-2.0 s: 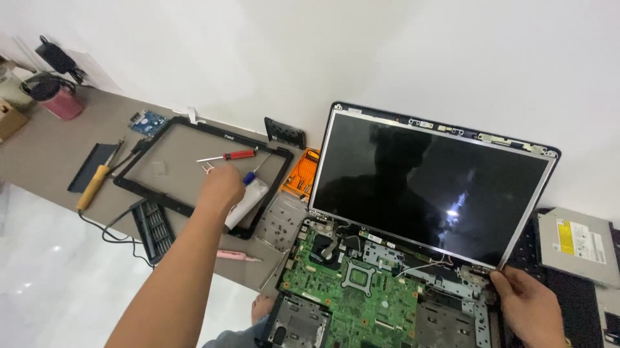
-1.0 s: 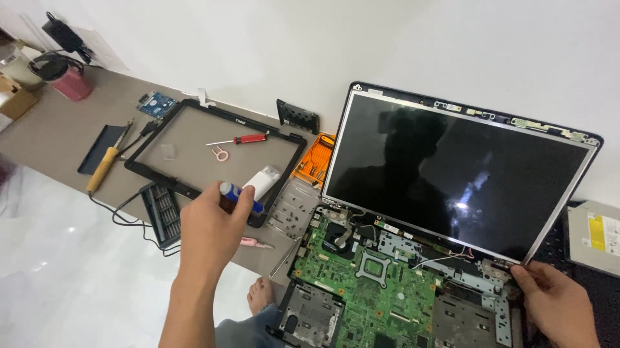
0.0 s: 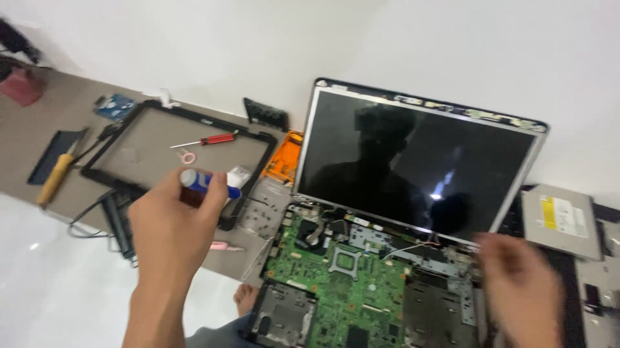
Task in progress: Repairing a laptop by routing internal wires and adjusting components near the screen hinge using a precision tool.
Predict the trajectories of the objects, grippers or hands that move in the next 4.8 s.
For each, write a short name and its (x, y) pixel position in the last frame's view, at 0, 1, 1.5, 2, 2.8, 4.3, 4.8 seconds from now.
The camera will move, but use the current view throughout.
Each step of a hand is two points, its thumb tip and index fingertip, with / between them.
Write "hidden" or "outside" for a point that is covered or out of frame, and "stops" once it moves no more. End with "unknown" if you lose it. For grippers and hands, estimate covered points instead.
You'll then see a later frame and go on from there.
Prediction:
blue and grey screwdriver: (217, 188) (352, 223) (348, 223) (363, 236) (381, 239) (470, 272) (472, 276)
left hand: (220, 177)/(208, 196) (355, 214)/(349, 220) (352, 214)/(347, 222) (368, 240)/(369, 232) (384, 242)/(377, 242) (479, 283)/(467, 266) (481, 288)/(472, 269)
right hand: (483, 246)/(483, 243) (404, 249)/(390, 246) (403, 251)/(392, 246) (411, 251)/(400, 245) (481, 253)/(477, 230) (488, 251)/(476, 253) (484, 252)/(473, 249)

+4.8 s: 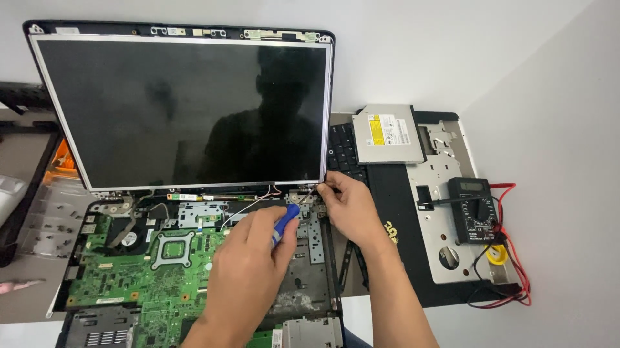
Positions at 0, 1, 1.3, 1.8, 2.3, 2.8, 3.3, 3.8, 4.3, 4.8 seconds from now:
blue and grey screwdriver: (286, 219) (295, 223) (303, 223) (314, 218) (318, 230) (319, 225) (320, 233) (327, 234) (330, 239) (333, 230)
left hand: (296, 229)/(285, 213) (303, 234)/(295, 218) (313, 234)/(301, 224) (310, 253)/(324, 230) (322, 243)/(328, 249) (350, 238)/(334, 221) (332, 249)/(316, 249) (364, 236)/(329, 239) (334, 246)/(350, 229) (332, 251)/(348, 214)
right hand: (320, 187)/(313, 187) (318, 185)/(317, 191) (319, 186)/(313, 190) (319, 185)/(317, 193) (319, 184)/(320, 195) (319, 188)/(319, 197) (320, 188)/(315, 190) (320, 188)/(314, 191) (317, 190)/(321, 200) (318, 188)/(316, 194)

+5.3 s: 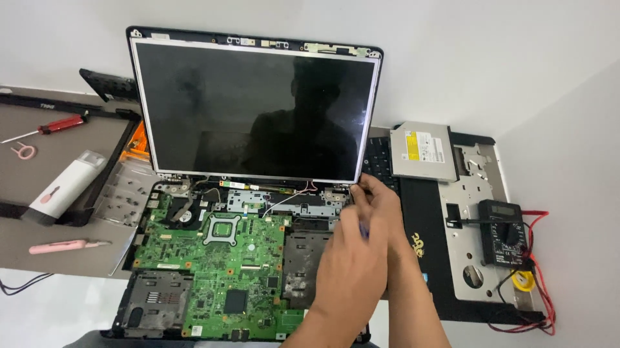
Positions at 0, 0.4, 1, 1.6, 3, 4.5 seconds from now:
blue and grey screwdriver: (363, 228) (355, 218) (381, 239) (373, 231) (367, 233) (362, 235)
left hand: (370, 239)/(373, 221) (369, 248)/(374, 245) (377, 250)/(379, 217) (333, 315)/(334, 288) (331, 309)/(322, 283) (330, 310)/(322, 285)
right hand: (353, 188)/(348, 185) (353, 187)/(348, 177) (381, 254)/(401, 228) (382, 247)/(396, 258) (372, 225)/(382, 256) (352, 229)/(365, 256)

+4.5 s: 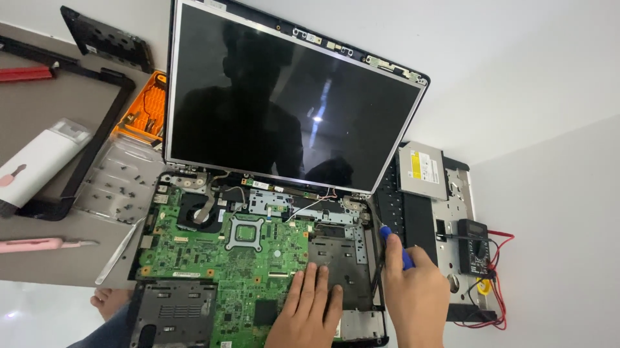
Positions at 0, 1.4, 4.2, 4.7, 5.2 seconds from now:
blue and grey screwdriver: (396, 247) (395, 243) (350, 239) outside outside
left hand: (345, 316)/(339, 291) (348, 314)/(341, 288) (161, 240)/(152, 227) outside outside
right hand: (388, 241)/(397, 267) (390, 237)/(396, 259) (328, 210)/(301, 219) (310, 246)/(295, 230) (303, 240)/(283, 236)

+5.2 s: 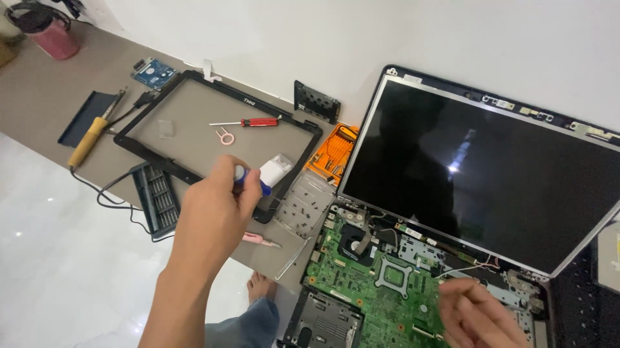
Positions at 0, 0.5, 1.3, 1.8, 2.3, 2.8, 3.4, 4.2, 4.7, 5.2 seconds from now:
blue and grey screwdriver: (254, 183) (260, 186) (334, 215) (380, 244) (382, 245) (384, 244) (392, 248) (339, 213) (309, 227) (311, 224)
left hand: (257, 178)/(247, 187) (259, 178)/(245, 183) (326, 203)/(323, 210) (371, 230)/(368, 235) (371, 230)/(368, 233) (371, 226)/(372, 234) (375, 232)/(377, 234) (335, 208)/(338, 216) (315, 229)/(303, 223) (314, 228)/(303, 223)
right hand: (457, 302)/(433, 290) (409, 304)/(392, 292) (411, 291)/(394, 276) (430, 288)/(409, 280) (442, 283)/(418, 275) (444, 288)/(425, 280) (455, 286)/(439, 277) (433, 280)/(409, 262) (397, 292)/(389, 269) (396, 292)/(386, 274)

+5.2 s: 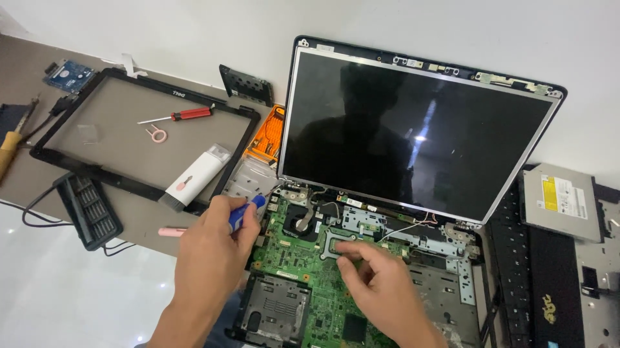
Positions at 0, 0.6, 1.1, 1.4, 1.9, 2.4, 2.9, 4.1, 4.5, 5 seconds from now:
blue and grey screwdriver: (247, 211) (253, 221) (262, 221) (263, 222) (262, 219) (259, 219) (264, 217) (266, 217) (265, 210) (255, 218)
left hand: (250, 214)/(239, 210) (259, 232)/(246, 208) (269, 229)/(257, 208) (276, 230)/(256, 211) (275, 223)/(251, 209) (268, 225)/(257, 206) (267, 236)/(265, 204) (265, 229)/(268, 204) (264, 220)/(259, 195) (264, 211)/(242, 196)

